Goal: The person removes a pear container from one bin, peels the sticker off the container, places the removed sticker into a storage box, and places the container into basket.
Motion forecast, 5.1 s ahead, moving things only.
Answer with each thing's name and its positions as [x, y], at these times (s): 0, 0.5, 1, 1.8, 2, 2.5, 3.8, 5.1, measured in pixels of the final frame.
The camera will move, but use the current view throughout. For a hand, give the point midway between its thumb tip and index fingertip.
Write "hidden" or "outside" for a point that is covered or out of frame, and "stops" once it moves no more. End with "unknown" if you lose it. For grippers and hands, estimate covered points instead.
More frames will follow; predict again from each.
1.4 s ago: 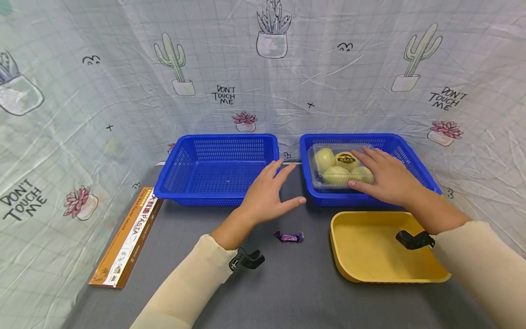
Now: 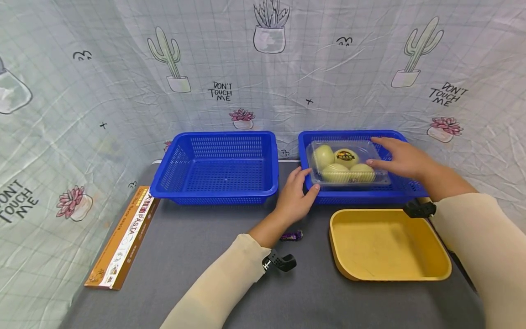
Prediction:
clear plastic container of pears: [347, 164] [347, 164] [347, 164] [347, 164] [347, 163] [347, 164] [347, 158] [359, 151]
black and yellow sticker: [345, 156] [345, 156] [345, 156] [345, 156] [345, 156] [345, 156] [344, 151] [355, 141]
right hand: [369, 151] [373, 151] [374, 150] [370, 151] [370, 151] [368, 151] [370, 142] [387, 132]

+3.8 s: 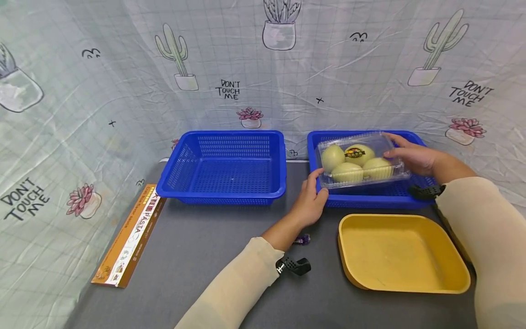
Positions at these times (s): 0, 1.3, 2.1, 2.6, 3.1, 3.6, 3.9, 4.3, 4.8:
clear plastic container of pears: [359, 160] [373, 153] [371, 160] [354, 165] [337, 172] [313, 186] [299, 196] [283, 203] [263, 214]
black and yellow sticker: [355, 153] [368, 142] [367, 146] [351, 152] [334, 160] [311, 173] [296, 184] [281, 190] [262, 199]
left hand: [323, 178] [324, 172] [321, 148] [310, 141] [297, 141] [279, 145] [263, 156] [250, 161] [226, 170]
right hand: [383, 144] [402, 133] [403, 139] [388, 144] [373, 153] [353, 165] [339, 174] [324, 180] [306, 190]

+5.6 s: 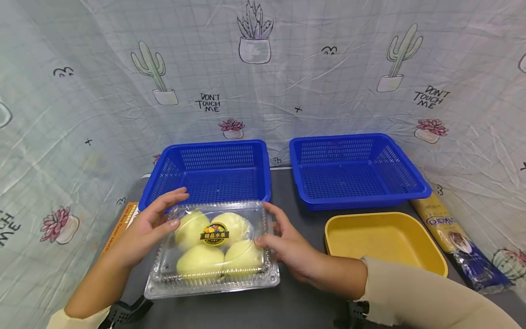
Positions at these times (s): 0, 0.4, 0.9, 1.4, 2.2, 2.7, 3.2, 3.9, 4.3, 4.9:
clear plastic container of pears: [215, 249] [206, 256] [201, 262] [199, 268] [199, 272] stops
black and yellow sticker: [215, 235] [205, 243] [201, 251] [198, 258] [198, 261] stops
left hand: [181, 209] [169, 218] [166, 229] [168, 236] [179, 248] stops
right hand: [256, 222] [245, 230] [241, 238] [237, 244] [232, 241] [207, 254] [200, 260] [192, 262] stops

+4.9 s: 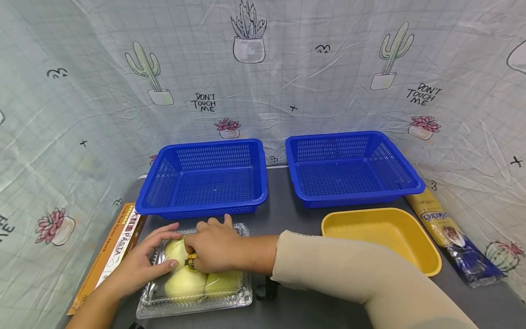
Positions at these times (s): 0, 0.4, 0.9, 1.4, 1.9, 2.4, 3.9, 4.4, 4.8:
black and yellow sticker: [192, 261] [192, 262] [191, 263] [192, 261] [193, 264] [193, 266] [285, 251] [334, 250] [358, 261]
right hand: [193, 261] [193, 262] [194, 263] [190, 260] [194, 259] [196, 261] [286, 245] [336, 243] [360, 255]

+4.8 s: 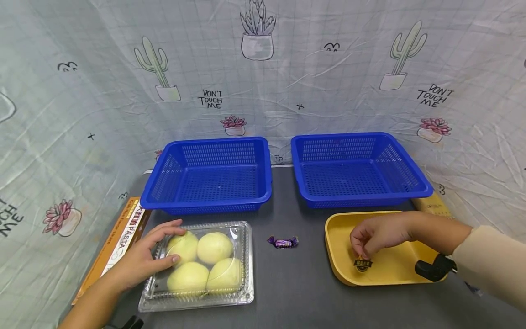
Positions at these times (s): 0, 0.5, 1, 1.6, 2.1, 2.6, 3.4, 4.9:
black and yellow sticker: [362, 263] [364, 262] [359, 252] stops
left hand: [181, 247] [181, 246] [180, 246] [171, 234] [144, 201] [148, 197] [154, 193] [156, 196]
right hand: [365, 258] [365, 257] [359, 249] [345, 238] [313, 230] [283, 231] [244, 235] [236, 242]

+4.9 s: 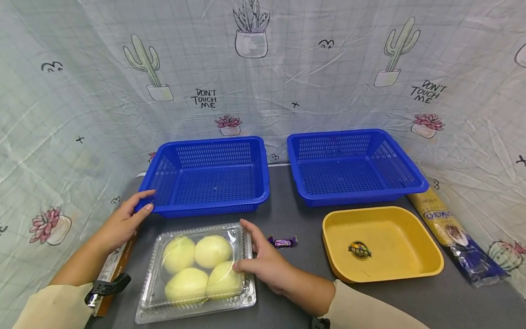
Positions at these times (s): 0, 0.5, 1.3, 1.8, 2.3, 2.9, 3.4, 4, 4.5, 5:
clear plastic container of pears: [198, 271] [198, 275] [203, 270] [207, 243] [213, 194] [211, 167] [208, 168] [208, 171] [200, 170] [195, 173]
right hand: [234, 244] [235, 245] [245, 235] [253, 207] [255, 169] [246, 144] [238, 145] [232, 146] [222, 146] [219, 157]

